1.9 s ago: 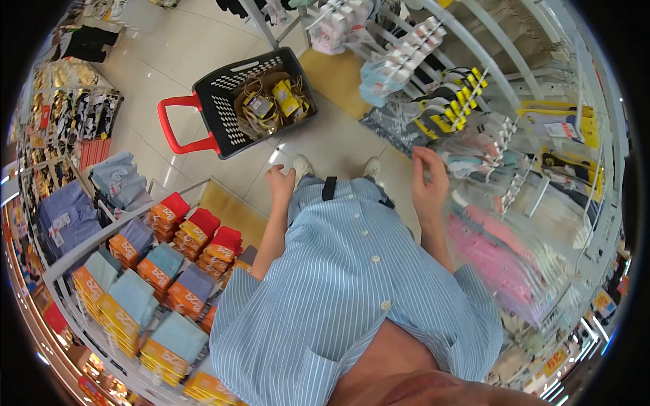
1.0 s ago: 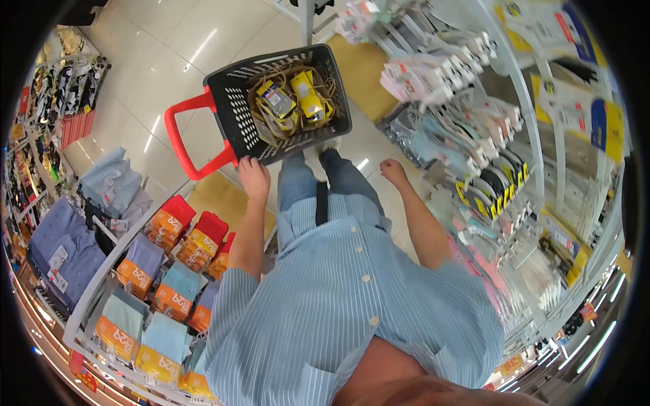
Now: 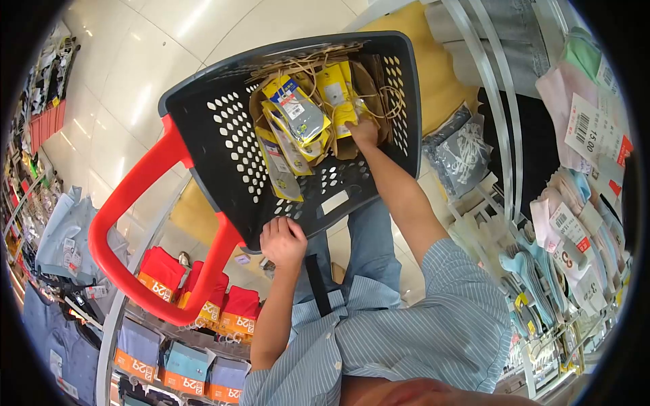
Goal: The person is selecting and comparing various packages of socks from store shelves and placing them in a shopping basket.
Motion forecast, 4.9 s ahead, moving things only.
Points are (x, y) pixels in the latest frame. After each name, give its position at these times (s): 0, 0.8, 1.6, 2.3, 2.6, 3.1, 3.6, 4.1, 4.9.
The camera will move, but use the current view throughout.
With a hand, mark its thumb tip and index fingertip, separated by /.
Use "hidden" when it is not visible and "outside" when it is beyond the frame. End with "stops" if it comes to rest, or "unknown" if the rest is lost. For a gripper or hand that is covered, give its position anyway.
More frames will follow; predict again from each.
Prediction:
yellow and blue pack of white socks with grey heels: (338, 99) (343, 103) (345, 363) hidden hidden outside outside outside hidden
yellow and blue pack of plain white socks: hidden (348, 108) (426, 384) outside outside outside outside outside outside
left hand: (288, 221)/(287, 222) (295, 220)/(295, 225) (409, 392)/(430, 327) outside outside outside outside outside unknown
right hand: (345, 125)/(359, 125) (352, 124)/(356, 117) outside outside outside outside outside outside outside

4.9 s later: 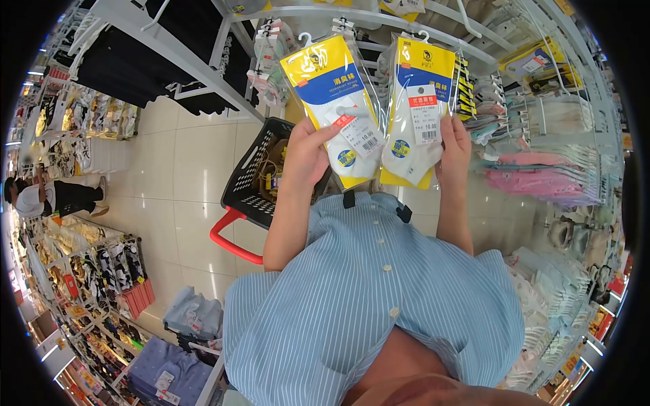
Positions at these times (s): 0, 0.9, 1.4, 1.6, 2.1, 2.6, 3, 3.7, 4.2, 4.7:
yellow and blue pack of white socks with grey heels: (333, 110) (401, 133) (451, 129) (466, 134) (495, 138) (505, 133) (525, 128) (524, 124) (526, 129) (527, 130)
yellow and blue pack of plain white socks: (417, 114) (425, 104) (480, 115) (487, 123) (502, 139) (494, 133) (494, 150) (502, 163) (503, 165) (507, 166)
left hand: (337, 126)/(342, 107) (395, 145)/(400, 131) (447, 140)/(447, 131) (464, 144)/(463, 134) (493, 142)/(490, 133) (500, 140)/(496, 129) (494, 149)/(491, 136) (507, 154)/(503, 146) (507, 155)/(504, 147) (512, 159)/(508, 149)
right hand: (447, 119)/(437, 112) (434, 133)/(425, 127) (476, 145)/(476, 131) (482, 148)/(479, 139) (504, 157)/(498, 151) (513, 154)/(510, 153) (529, 151)/(524, 149) (529, 162)/(527, 146) stops

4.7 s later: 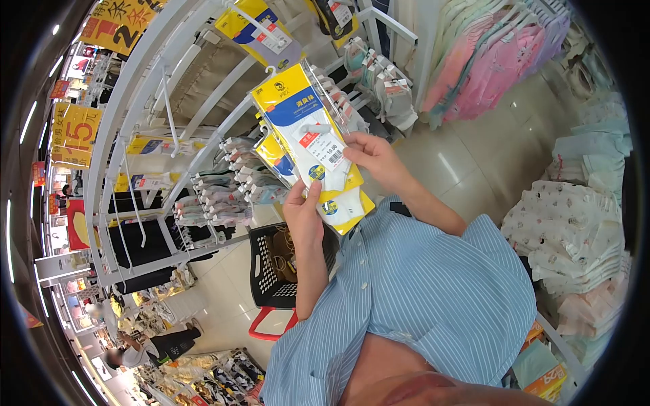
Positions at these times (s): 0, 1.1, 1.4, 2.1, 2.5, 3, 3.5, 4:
yellow and blue pack of white socks with grey heels: (306, 132) (307, 128) (306, 128) (308, 127) (318, 122) (352, 84) (366, 9) (349, 7)
yellow and blue pack of plain white socks: (321, 193) (324, 196) (323, 195) (321, 191) (320, 187) (312, 173) (307, 181) (298, 185)
left hand: (316, 183)/(313, 173) (320, 180)/(316, 167) (319, 179)/(315, 167) (320, 180)/(314, 168) (329, 178)/(324, 166) (324, 184)/(316, 167) (316, 193)/(312, 182) (308, 196)/(304, 186)
right hand: (346, 152)/(336, 142) (348, 148)/(339, 138) (347, 148)/(338, 138) (347, 147)/(339, 139) (354, 138)/(348, 129) (385, 98)/(382, 88) (405, 19)/(402, 9) (371, 12)/(366, 10)

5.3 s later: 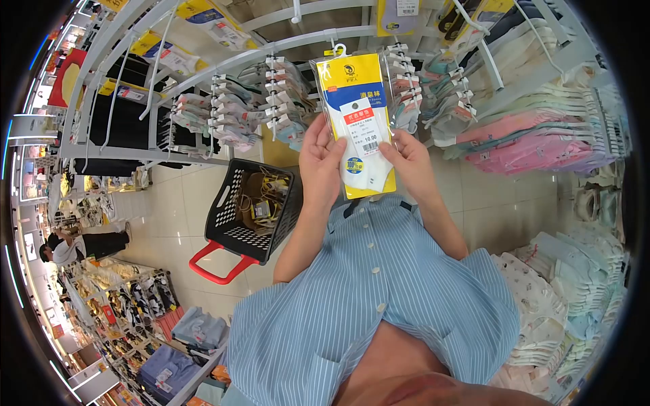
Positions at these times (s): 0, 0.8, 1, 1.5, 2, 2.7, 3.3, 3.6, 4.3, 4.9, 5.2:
yellow and blue pack of plain white socks: (357, 126) (352, 130) (333, 134) (257, 160) (199, 181) (177, 189) (182, 192) (180, 194) (172, 191) (174, 191) (179, 195)
left hand: (345, 142)/(325, 114) (349, 146)/(332, 125) (330, 150)/(314, 133) (249, 168)/(241, 163) (189, 185)/(190, 183) (174, 202)/(173, 190) (178, 204)/(177, 191) (177, 205)/(176, 192) (171, 205)/(168, 192) (172, 203)/(170, 191) (177, 203)/(177, 193)
right hand: (381, 146)/(378, 137) (372, 153)/(371, 140) (356, 153)/(355, 141) (283, 167)/(282, 158) (217, 183)/(220, 176) (196, 196)/(198, 195) (196, 198)/(199, 194) (192, 198)/(195, 195) (184, 200)/(187, 193) (187, 202)/(191, 192) (189, 204)/(193, 195)

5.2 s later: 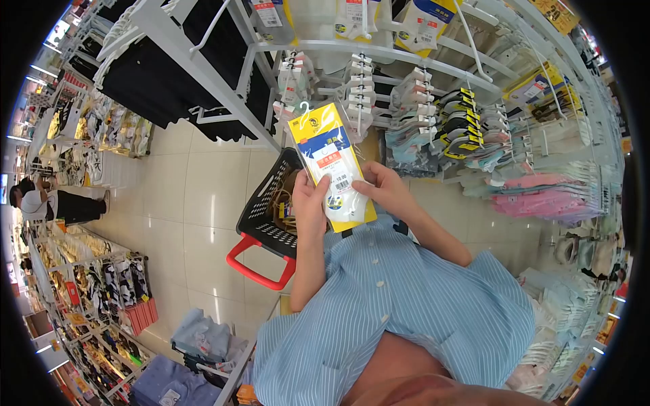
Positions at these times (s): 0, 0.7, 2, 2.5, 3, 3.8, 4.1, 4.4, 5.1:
yellow and blue pack of plain white socks: (331, 167) (382, 84) (348, 36) (347, 20) (352, 24) (353, 24) (352, 18) (351, 12) (356, 14)
left hand: (328, 177)/(320, 165) (313, 192)/(315, 188) (310, 205)/(312, 206) (310, 210)/(313, 209) (308, 213)/(311, 212) (309, 213)/(311, 212) (308, 213)/(311, 211) (306, 215)/(309, 213) (309, 223)/(311, 222)
right hand: (356, 184)/(354, 174) (390, 111)/(389, 102) (346, 74)/(346, 78) (352, 50)/(354, 55) (360, 44)/(357, 48) (363, 43)/(359, 43) (359, 40)/(357, 41) (360, 33)/(359, 36) (371, 175)/(373, 158)

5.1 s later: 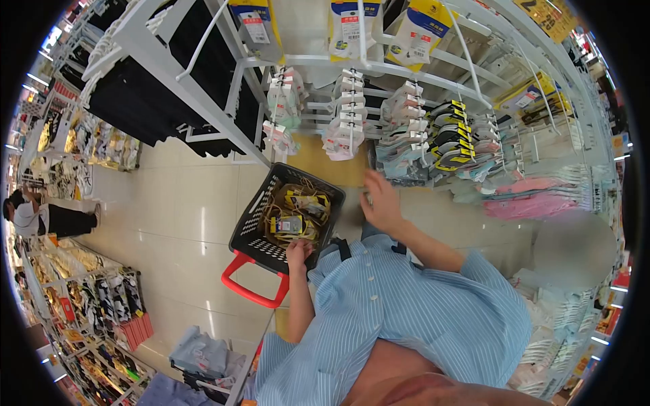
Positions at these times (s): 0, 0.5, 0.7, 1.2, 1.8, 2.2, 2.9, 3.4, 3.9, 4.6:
bunch of yellow sock packs: (309, 204) (309, 204) (309, 204) (309, 204) (309, 204) (309, 204) (309, 204) (298, 204) (310, 215) (310, 246)
left hand: (302, 240)/(304, 239) (304, 268)/(304, 271) (312, 271)/(311, 272) (305, 261)/(302, 261) (286, 240)/(289, 240) (294, 240)/(285, 243) (313, 201)/(307, 210) (308, 198)/(302, 204) (303, 210)/(303, 210) (311, 256)/(308, 241)
right hand: (364, 196)/(366, 179) (379, 228)/(379, 220) (384, 236)/(384, 230) (395, 237)/(399, 240) (315, 242)/(316, 234) (317, 248)/(323, 244) (316, 236)/(313, 232) (316, 235)/(312, 230) (314, 235)/(312, 231) (340, 234)/(342, 231)

